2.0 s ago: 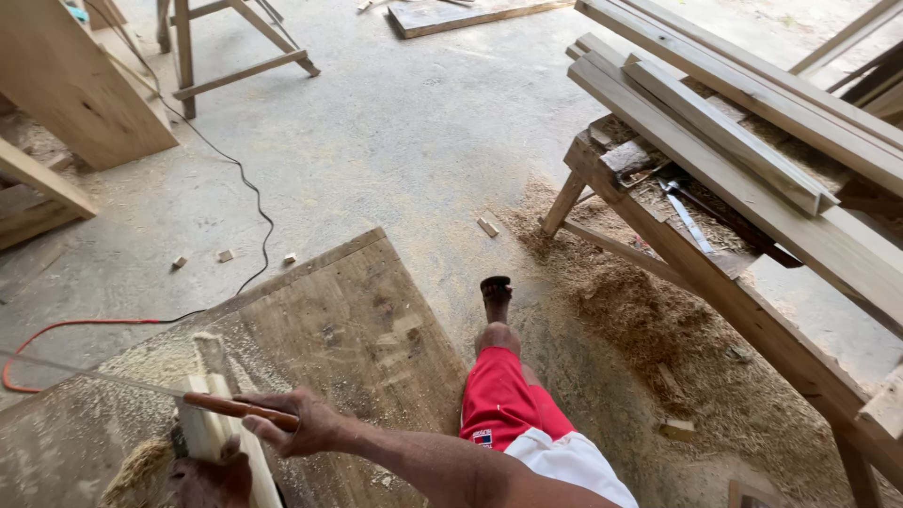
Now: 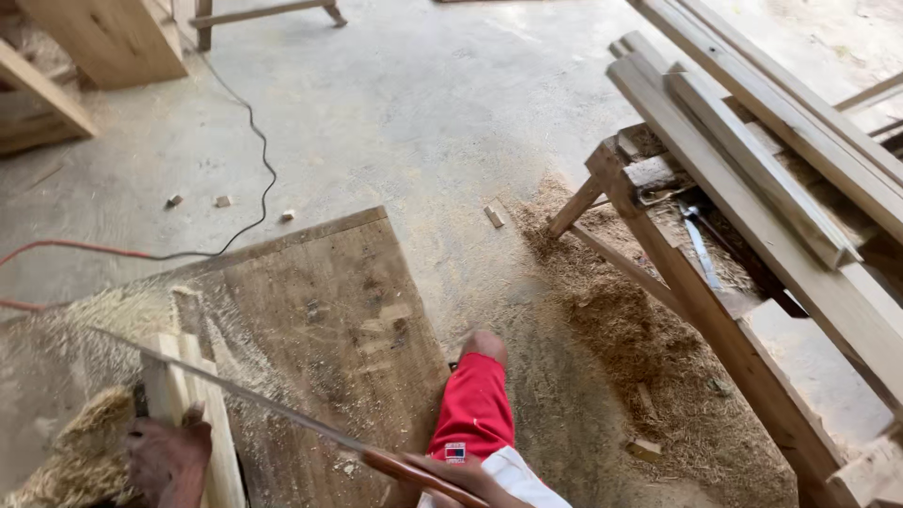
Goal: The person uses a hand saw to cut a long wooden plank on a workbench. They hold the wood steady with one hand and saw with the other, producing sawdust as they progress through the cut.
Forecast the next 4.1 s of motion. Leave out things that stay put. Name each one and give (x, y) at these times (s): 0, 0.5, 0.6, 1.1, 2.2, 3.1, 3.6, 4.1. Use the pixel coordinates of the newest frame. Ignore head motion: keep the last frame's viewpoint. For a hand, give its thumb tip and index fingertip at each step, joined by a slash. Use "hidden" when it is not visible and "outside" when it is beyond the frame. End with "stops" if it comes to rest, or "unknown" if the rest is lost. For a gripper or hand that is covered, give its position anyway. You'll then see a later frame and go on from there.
hand saw with wooden handle: (310, 426) (190, 376) (305, 420) (170, 363) (133, 350) (238, 388) (106, 331) (167, 356)
left hand: (202, 413)/(129, 427) (195, 402)/(127, 408) (200, 410)/(134, 416) (208, 404)/(160, 416) (208, 405)/(143, 421) (202, 400)/(129, 414) (203, 407)/(142, 418) (209, 412)/(152, 423)
right hand: (428, 472)/(400, 434) (278, 420)/(244, 393) (396, 463)/(363, 431) (263, 404)/(246, 390) (234, 371)/(210, 365) (326, 434)/(309, 404) (183, 370)/(175, 362) (271, 398)/(255, 375)

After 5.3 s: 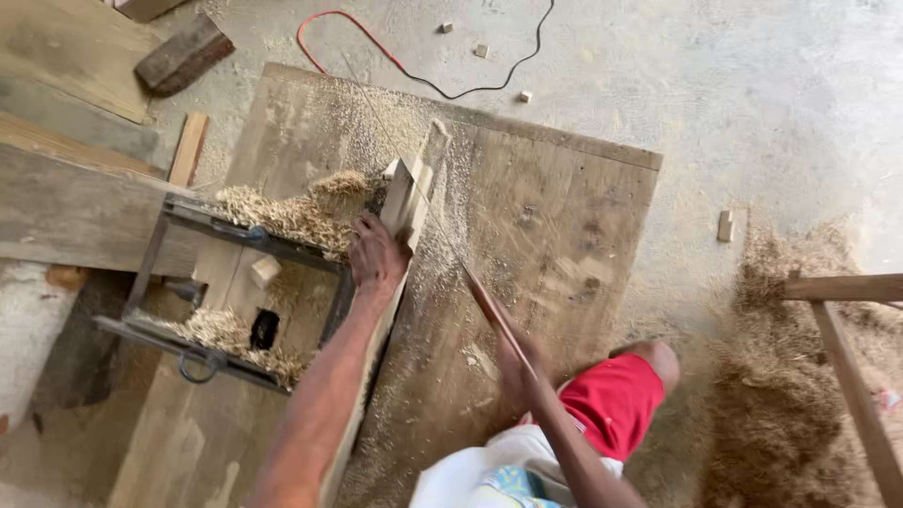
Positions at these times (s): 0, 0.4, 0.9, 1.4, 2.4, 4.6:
hand saw with wooden handle: (451, 250) (477, 292) (407, 175) (390, 145) (469, 275) (406, 163)
left hand: (401, 243)/(359, 213) (405, 228)/(357, 202) (392, 210)/(360, 191) (404, 230)/(364, 218) (393, 244)/(348, 223) (396, 221)/(348, 197)
right hand: (501, 329)/(493, 303) (531, 388)/(532, 349) (442, 246)/(435, 234) (431, 215)/(429, 193) (516, 395)/(511, 356) (454, 263)/(443, 234)

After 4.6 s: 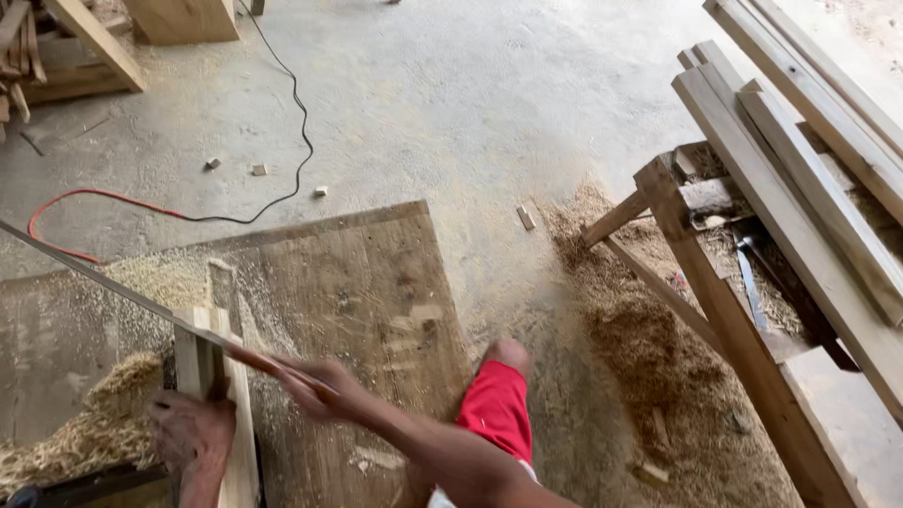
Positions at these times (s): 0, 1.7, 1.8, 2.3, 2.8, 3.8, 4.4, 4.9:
hand saw with wooden handle: (176, 322) (276, 371) (344, 425) (223, 340) (128, 290) (328, 411) (326, 403) (199, 333)
left hand: (220, 375)/(145, 383) (200, 384)/(152, 388) (197, 392)/(150, 399) (213, 372)/(151, 381) (204, 368)/(146, 381) (196, 380)/(145, 379) (190, 377)/(142, 366) unknown
right hand: (283, 386)/(260, 365) (384, 453)/(364, 423) (452, 472)/(432, 443) (313, 415)/(284, 380) (181, 353)/(164, 314) (413, 452)/(382, 444) (424, 480)/(399, 440) (261, 393)/(243, 356)

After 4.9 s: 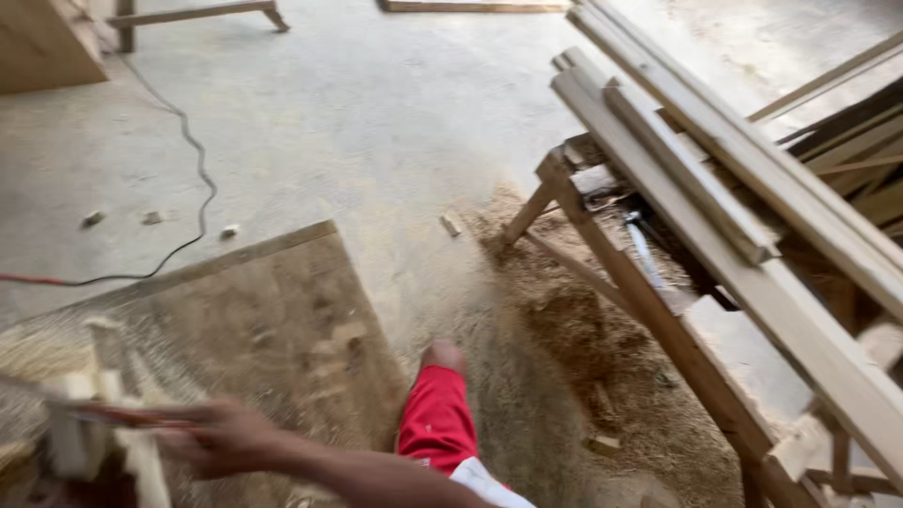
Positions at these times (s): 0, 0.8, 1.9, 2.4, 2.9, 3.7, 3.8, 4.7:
hand saw with wooden handle: (63, 404) (233, 442) (42, 368) (279, 315) (310, 331) outside outside outside
right hand: (154, 455)/(127, 418) (353, 471)/(329, 446) (159, 376)/(166, 400) (410, 347)/(414, 376) (460, 327)/(448, 349) outside outside outside

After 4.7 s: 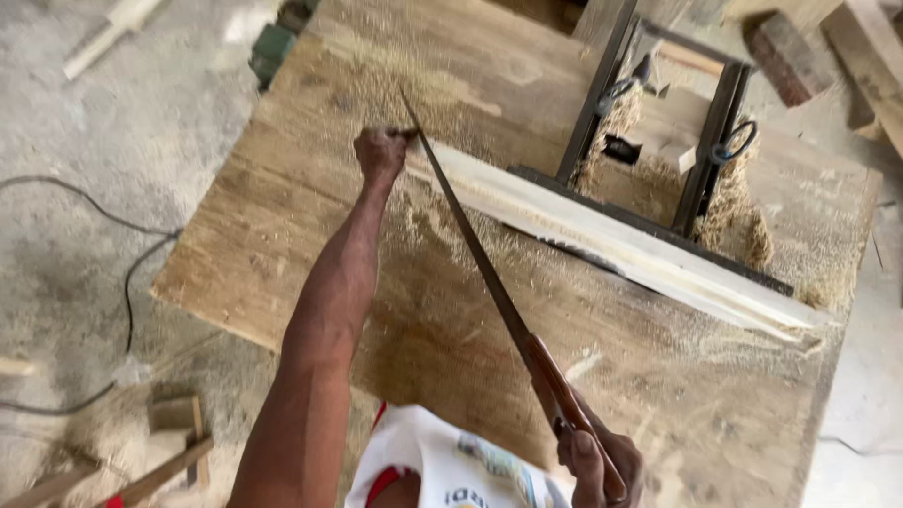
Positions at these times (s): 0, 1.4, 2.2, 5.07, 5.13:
hand saw with wooden handle: (501, 296) (489, 310) (450, 212) (473, 280) (486, 316)
right hand: (584, 424)/(569, 395) (536, 397)/(530, 362) (488, 307)/(488, 277) (512, 383)/(515, 353) (520, 405)/(520, 370)

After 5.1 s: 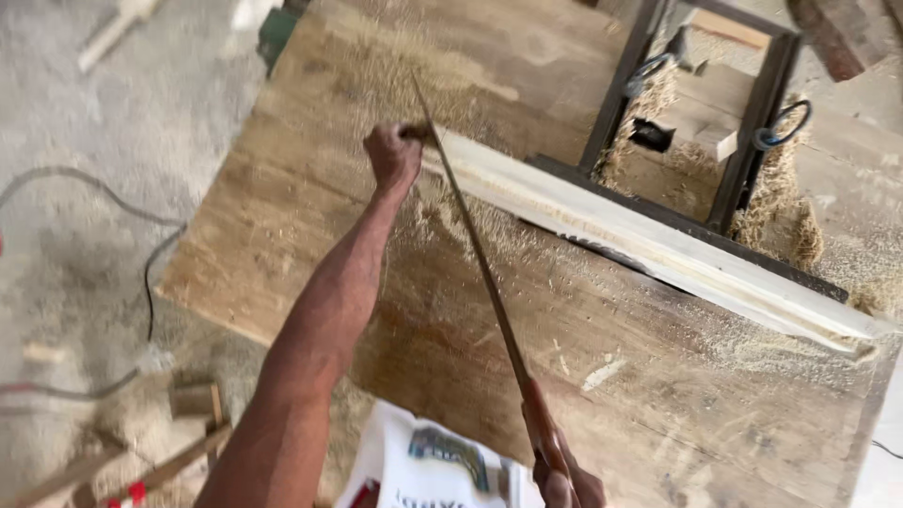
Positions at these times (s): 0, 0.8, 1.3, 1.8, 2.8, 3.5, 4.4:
hand saw with wooden handle: (501, 317) (455, 188) (500, 316) (487, 283) (409, 67) (419, 98) (501, 324)
right hand: (537, 413)/(537, 375) (508, 279)/(491, 249) (546, 422)/(546, 386) (524, 375)/(517, 341) (457, 163)/(452, 142) (448, 191)/(447, 169) (563, 431)/(533, 387)

